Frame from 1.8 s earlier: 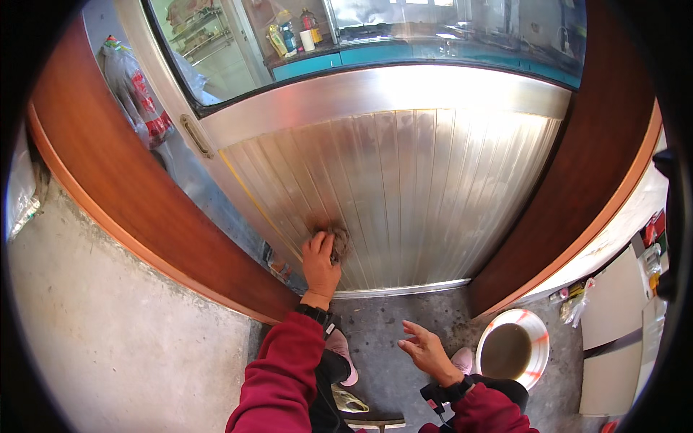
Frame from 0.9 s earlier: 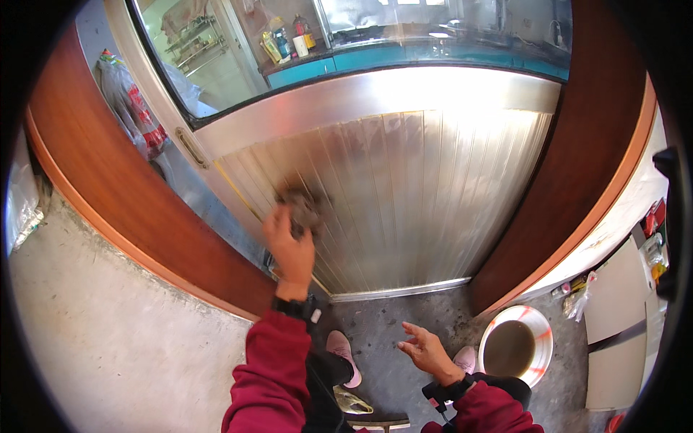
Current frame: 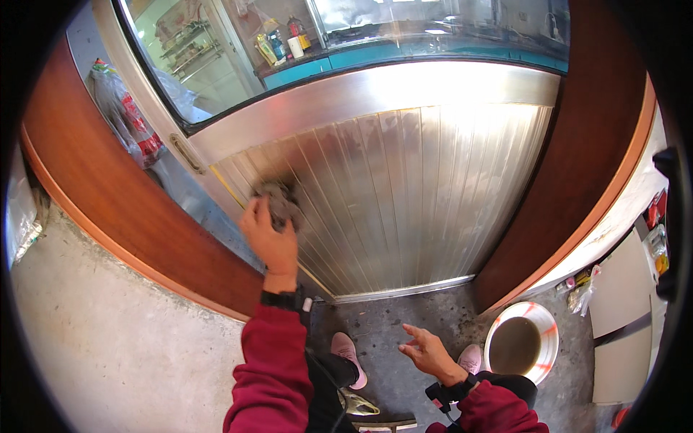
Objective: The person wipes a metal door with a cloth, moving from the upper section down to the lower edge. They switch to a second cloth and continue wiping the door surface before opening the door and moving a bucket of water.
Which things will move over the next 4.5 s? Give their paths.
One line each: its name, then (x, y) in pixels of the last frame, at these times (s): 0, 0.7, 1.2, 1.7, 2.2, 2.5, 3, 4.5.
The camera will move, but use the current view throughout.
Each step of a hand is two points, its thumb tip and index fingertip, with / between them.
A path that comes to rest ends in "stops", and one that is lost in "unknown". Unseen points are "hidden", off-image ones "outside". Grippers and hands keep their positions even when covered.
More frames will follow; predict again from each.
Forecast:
gray-brown cleaning cloth: (280, 206) (317, 242) (285, 217) (267, 198) (289, 221) (274, 203) (308, 248) (378, 316)
left hand: (285, 220)/(268, 198) (318, 256)/(309, 233) (286, 232)/(276, 209) (272, 217)/(260, 193) (291, 236)/(279, 213) (275, 217)/(264, 193) (307, 258)/(297, 240) (375, 308)/(378, 296)
right hand: (398, 348)/(404, 326) (396, 349)/(401, 327) (391, 351)/(396, 328) (389, 351)/(394, 328) (390, 350)/(394, 327) (389, 353)/(394, 329) (392, 352)/(397, 329) (377, 343)/(396, 302)

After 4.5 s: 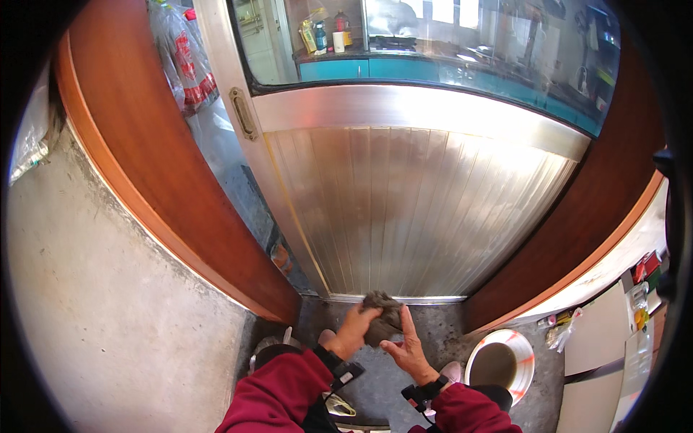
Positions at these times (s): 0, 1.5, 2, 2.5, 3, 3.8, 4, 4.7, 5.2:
gray-brown cleaning cloth: (382, 318) (342, 231) (350, 250) (352, 173) (350, 218) (350, 241) (357, 186) (353, 210) (368, 250)
left hand: (380, 310)/(383, 300) (303, 245)/(290, 215) stops
right hand: (378, 344)/(402, 307) (347, 237)/(341, 217) (354, 258)/(347, 241) (343, 193)/(344, 165) (353, 231)/(345, 216) (356, 255)/(343, 235) (364, 207)/(353, 178) (359, 227)/(349, 209) (372, 260)/(363, 245)

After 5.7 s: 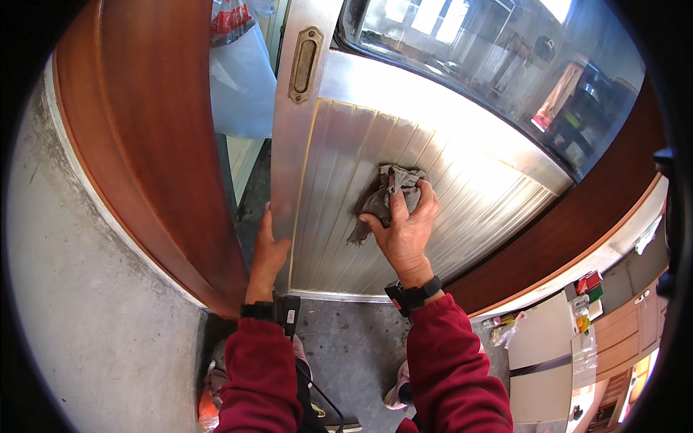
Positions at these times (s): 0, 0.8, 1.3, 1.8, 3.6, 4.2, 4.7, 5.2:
gray-brown cleaning cloth: (392, 195) (354, 244) (357, 251) (349, 220) (340, 216) (383, 154) (333, 227) (358, 159)
right hand: (370, 216)/(392, 190) (357, 256)/(354, 240) (355, 262)/(352, 244) (356, 232)/(348, 214) (349, 227)/(343, 208) (375, 180)/(387, 146) (331, 240)/(325, 230) (365, 180)/(357, 159)

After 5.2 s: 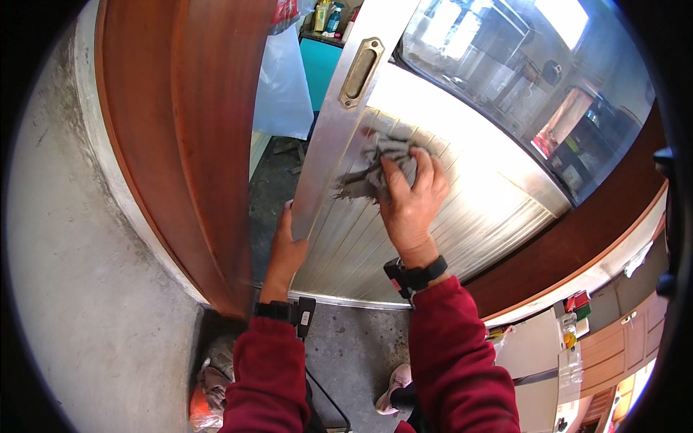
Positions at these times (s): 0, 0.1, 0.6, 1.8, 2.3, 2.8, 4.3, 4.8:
gray-brown cleaning cloth: (384, 168) (366, 198) (380, 197) (348, 220) (333, 268) (397, 164) (334, 241) (328, 249)
right hand: (388, 188)/(384, 168) (371, 211)/(365, 194) (382, 216)/(377, 195) (350, 235)/(344, 218) (334, 275)/(331, 262) (386, 188)/(402, 160) (341, 247)/(331, 227) (334, 259)/(324, 239)

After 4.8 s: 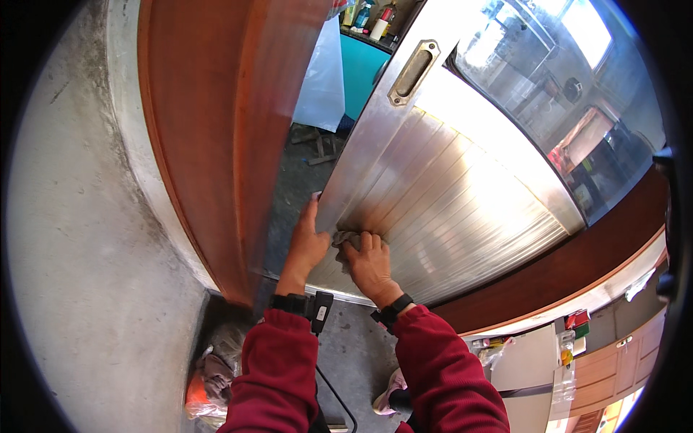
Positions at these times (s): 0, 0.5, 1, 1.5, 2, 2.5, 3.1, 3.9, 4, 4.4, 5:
gray-brown cleaning cloth: (348, 245) (354, 242) (358, 250) (367, 245) (372, 237) (369, 255) (377, 248) (377, 251) (409, 227) (379, 259) (357, 257)
right hand: (352, 255)/(345, 234) (358, 250)/(352, 225) (361, 257)/(355, 232) (369, 257)/(367, 227) (374, 248)/(377, 223) (371, 266)/(371, 237) (381, 258)/(386, 234) (382, 258)/(385, 240) (402, 246)/(410, 223) (382, 265)/(379, 246) (360, 267)/(357, 255)

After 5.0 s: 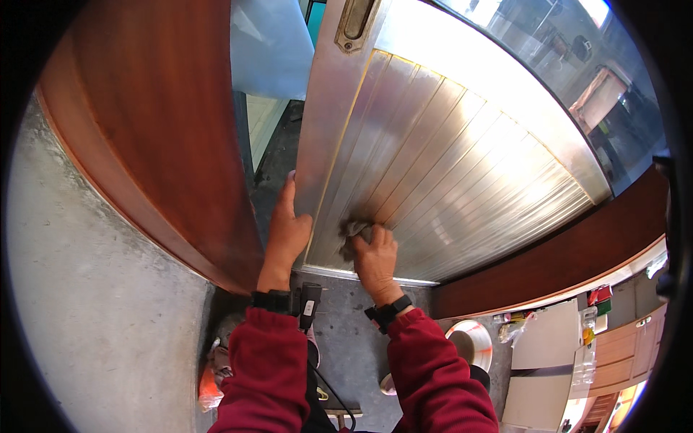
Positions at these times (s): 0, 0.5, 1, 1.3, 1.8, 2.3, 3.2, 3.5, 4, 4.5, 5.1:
gray-brown cleaning cloth: (356, 237) (406, 169) (354, 263) (414, 189) (358, 235) (359, 233) (396, 274) (383, 301) (337, 154) (343, 167) (362, 175)
left hand: (300, 216)/(291, 173) (307, 217)/(295, 174) (305, 215)/(296, 172) (306, 215)/(297, 171) (307, 216)/(296, 171) (306, 215)/(296, 169) (402, 289)/(386, 247) (391, 293)/(379, 265) (341, 191)/(340, 147) (338, 191)/(335, 156) (352, 193)/(356, 159)
right hand: (360, 248)/(356, 234) (407, 188)/(417, 164) (357, 257)/(362, 246) (405, 199)/(431, 183) (361, 243)/(360, 231) (367, 240)/(358, 219) (409, 266)/(395, 253) (437, 302)/(417, 284) (433, 318)/(423, 307) (427, 330)/(421, 316) (422, 334)/(416, 319)

